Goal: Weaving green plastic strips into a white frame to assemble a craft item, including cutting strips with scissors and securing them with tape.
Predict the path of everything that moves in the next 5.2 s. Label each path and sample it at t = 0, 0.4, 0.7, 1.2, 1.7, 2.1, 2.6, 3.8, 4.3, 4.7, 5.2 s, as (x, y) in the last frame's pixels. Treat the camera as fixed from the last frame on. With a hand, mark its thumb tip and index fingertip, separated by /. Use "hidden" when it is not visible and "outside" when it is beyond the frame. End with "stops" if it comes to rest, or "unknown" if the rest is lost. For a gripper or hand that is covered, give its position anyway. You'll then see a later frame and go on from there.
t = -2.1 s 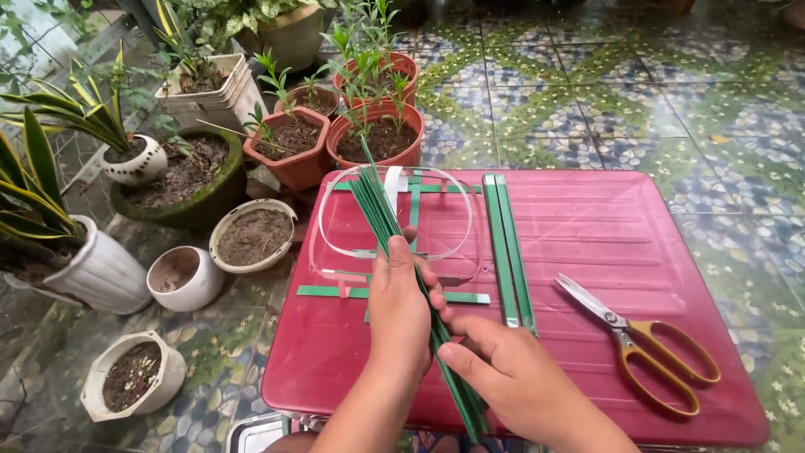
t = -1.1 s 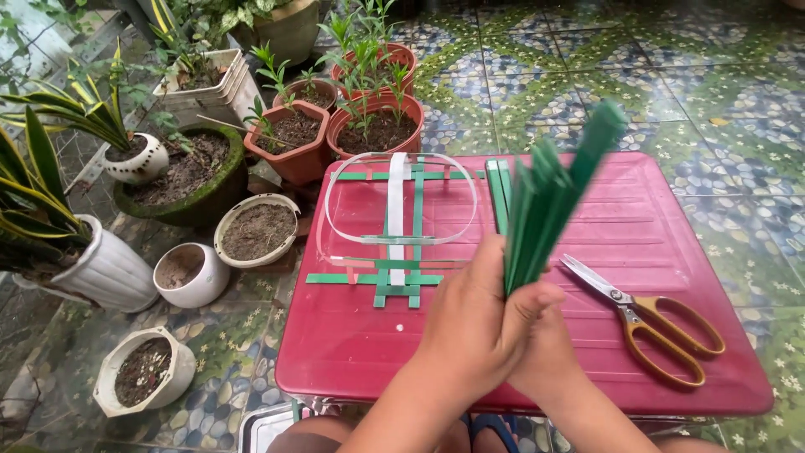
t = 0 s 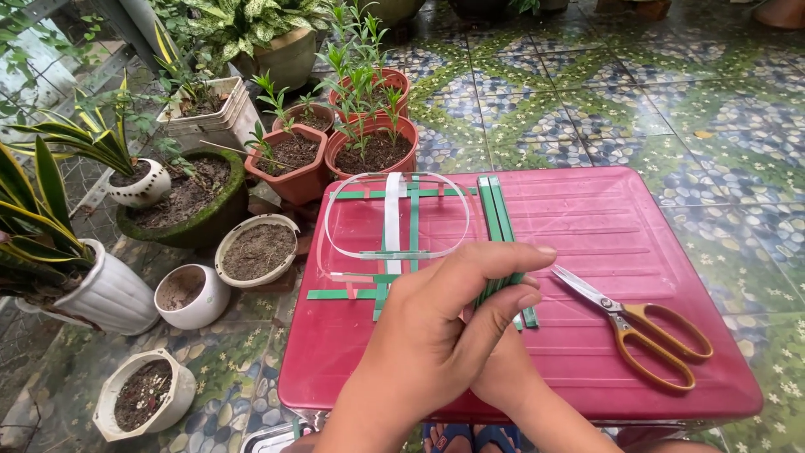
bundle of green plastic strips: (494, 289) (475, 300) (449, 321) (419, 334) (436, 318) (425, 323) (599, 240) (463, 333) (470, 333) (445, 351) (430, 344)
left hand: (526, 293)/(541, 258) (530, 300)/(513, 236) (484, 284)/(468, 328) (402, 286)/(398, 344) (429, 285)/(427, 325) (412, 270)/(403, 319) (287, 316)/(356, 190) (410, 269)/(418, 332) (438, 280)/(434, 341) (407, 302)/(420, 364) (372, 288)/(381, 349)

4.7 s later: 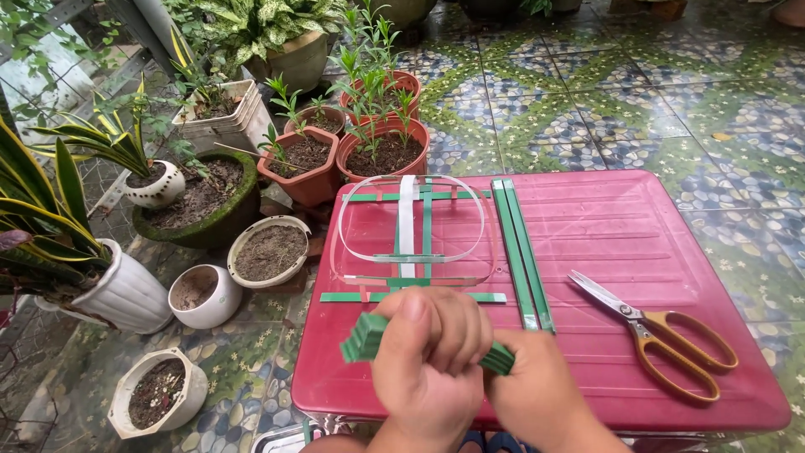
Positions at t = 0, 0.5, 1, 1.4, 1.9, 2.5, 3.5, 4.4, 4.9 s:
bundle of green plastic strips: (459, 349) (444, 341) (462, 321) (406, 330) (420, 318) (436, 312) (430, 302) (445, 307) (461, 306)
left hand: (424, 297)/(436, 359) (390, 283)/(398, 343) (519, 303)/(475, 352) (385, 283)/(392, 344) (460, 293)/(449, 346) (479, 278)/(463, 339) (459, 263)/(454, 324) (488, 275)/(475, 337) (510, 279)/(490, 336)
right hand: (478, 362)/(489, 383) (452, 370)/(504, 382) (481, 370)/(517, 380) (458, 379)/(484, 389) (449, 377)/(473, 389) (470, 368)/(470, 365) (474, 370)/(455, 346) (487, 365)/(497, 381) (488, 373)/(484, 387)

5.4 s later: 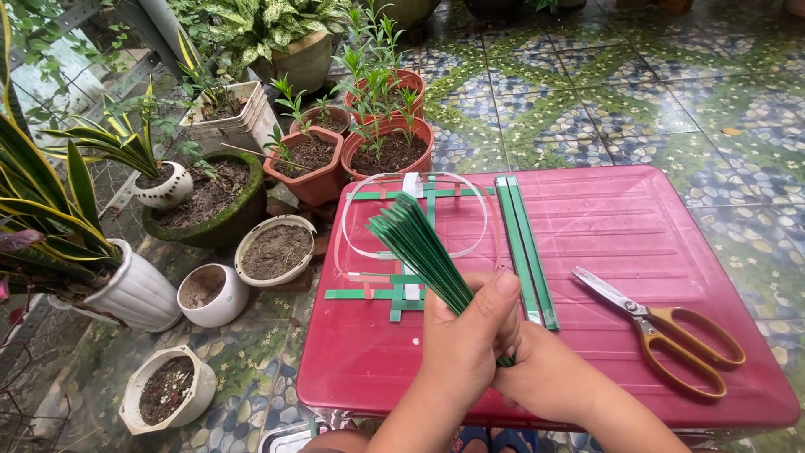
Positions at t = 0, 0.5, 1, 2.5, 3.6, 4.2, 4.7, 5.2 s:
bundle of green plastic strips: (462, 302) (464, 304) (423, 329) (481, 330) (422, 341) (441, 332) (442, 327) (447, 321)
left hand: (512, 276)/(490, 331) (518, 274)/(491, 334) (464, 282)/(466, 340) (400, 255)/(375, 321) (294, 298)/(323, 357) (338, 267)/(347, 332) (342, 251)/(347, 315) (374, 254)/(375, 304)
right hand: (488, 365)/(489, 372) (502, 358)/(506, 371) (459, 380)/(463, 384) (550, 323)/(544, 320) (444, 378)/(472, 398) (491, 347)/(501, 350) (485, 356)/(509, 364) (501, 344)/(531, 360)

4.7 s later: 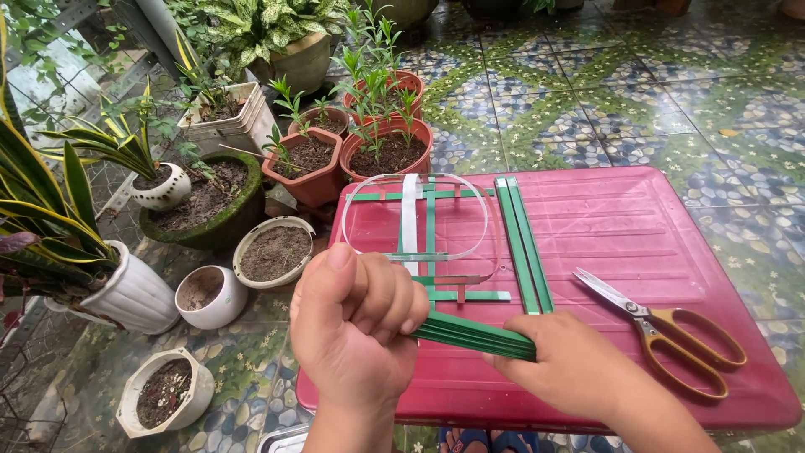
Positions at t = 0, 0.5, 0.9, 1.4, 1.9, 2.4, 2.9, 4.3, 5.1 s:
bundle of green plastic strips: (447, 328) (451, 323) (450, 320) (445, 319) (438, 348) (451, 309) (451, 311) (420, 332) (426, 325)
left hand: (346, 252)/(352, 318) (380, 255)/(380, 307) (455, 269)/(444, 332) (450, 278)/(438, 334) (468, 302)/(470, 351) (487, 277)/(458, 328) (485, 275)/(471, 334) (342, 259)/(349, 324) (331, 268)/(329, 329)
right hand: (488, 357)/(513, 365) (505, 345)/(535, 361) (497, 349)/(534, 361) (496, 347)/(533, 363) (497, 359)/(501, 376) (480, 369)/(500, 387) (489, 360)/(506, 378) (468, 368)/(495, 387) (495, 349)/(491, 350)

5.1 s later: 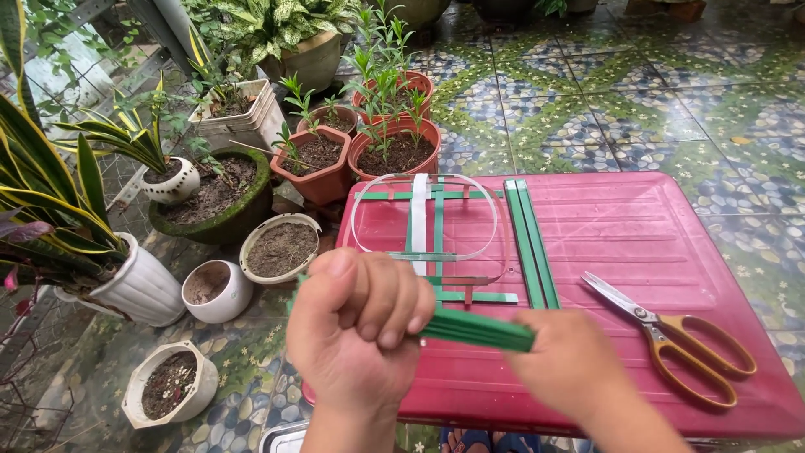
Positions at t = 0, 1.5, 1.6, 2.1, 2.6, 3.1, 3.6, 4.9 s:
bundle of green plastic strips: (440, 323) (457, 322) (461, 313) (477, 284) (525, 296) (537, 325) (522, 307) (494, 342)
left hand: (354, 262)/(350, 323) (381, 244)/(363, 300) (366, 247)/(357, 302) (309, 252)/(324, 296) (370, 251)/(377, 299) (398, 242)/(389, 292) (381, 252)/(381, 302) (511, 331)/(486, 347)
right hand: (506, 350)/(502, 351) (513, 343)/(519, 347) (518, 335)/(527, 338) (627, 259)/(604, 257) (697, 242)/(687, 288) (690, 243)/(708, 302) (661, 248)/(684, 297) (482, 369)/(521, 390)

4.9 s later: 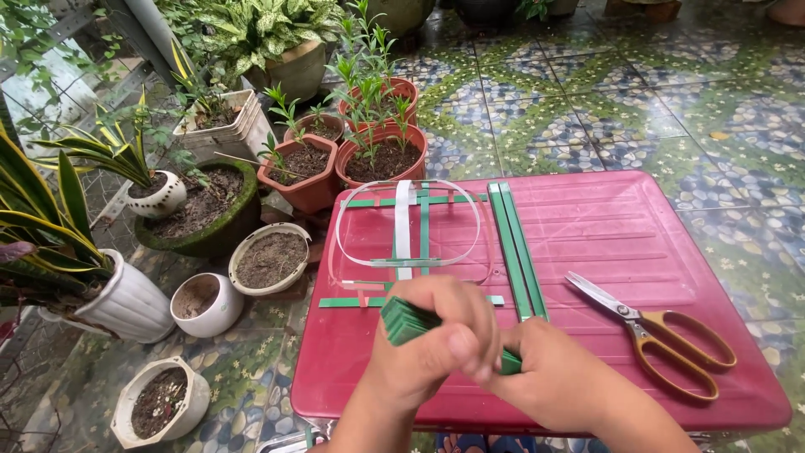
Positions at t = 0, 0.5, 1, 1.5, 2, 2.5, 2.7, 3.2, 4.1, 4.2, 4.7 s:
bundle of green plastic strips: (472, 346) (459, 343) (466, 354) (468, 363) (466, 360) (431, 327) (411, 313) (432, 322) (433, 326) (436, 338) (429, 355)
left hand: (478, 335)/(458, 352) (438, 297)/(425, 361) (377, 306)/(429, 369) (381, 336)/(408, 386) (387, 324)/(390, 377) (311, 281)/(333, 332) (271, 282)/(307, 326) (306, 284)/(336, 332) (365, 270)/(398, 299) (375, 274)/(381, 321) (429, 300)/(394, 357)
right hand: (466, 373)/(504, 392) (470, 360)/(494, 377) (464, 382)/(501, 390) (479, 389)/(493, 400) (474, 384)/(487, 398) (473, 365)/(485, 357) (481, 343)/(479, 311) (479, 346)/(499, 356) (476, 357)/(513, 367) (474, 363)/(505, 375) (462, 386)/(486, 400)

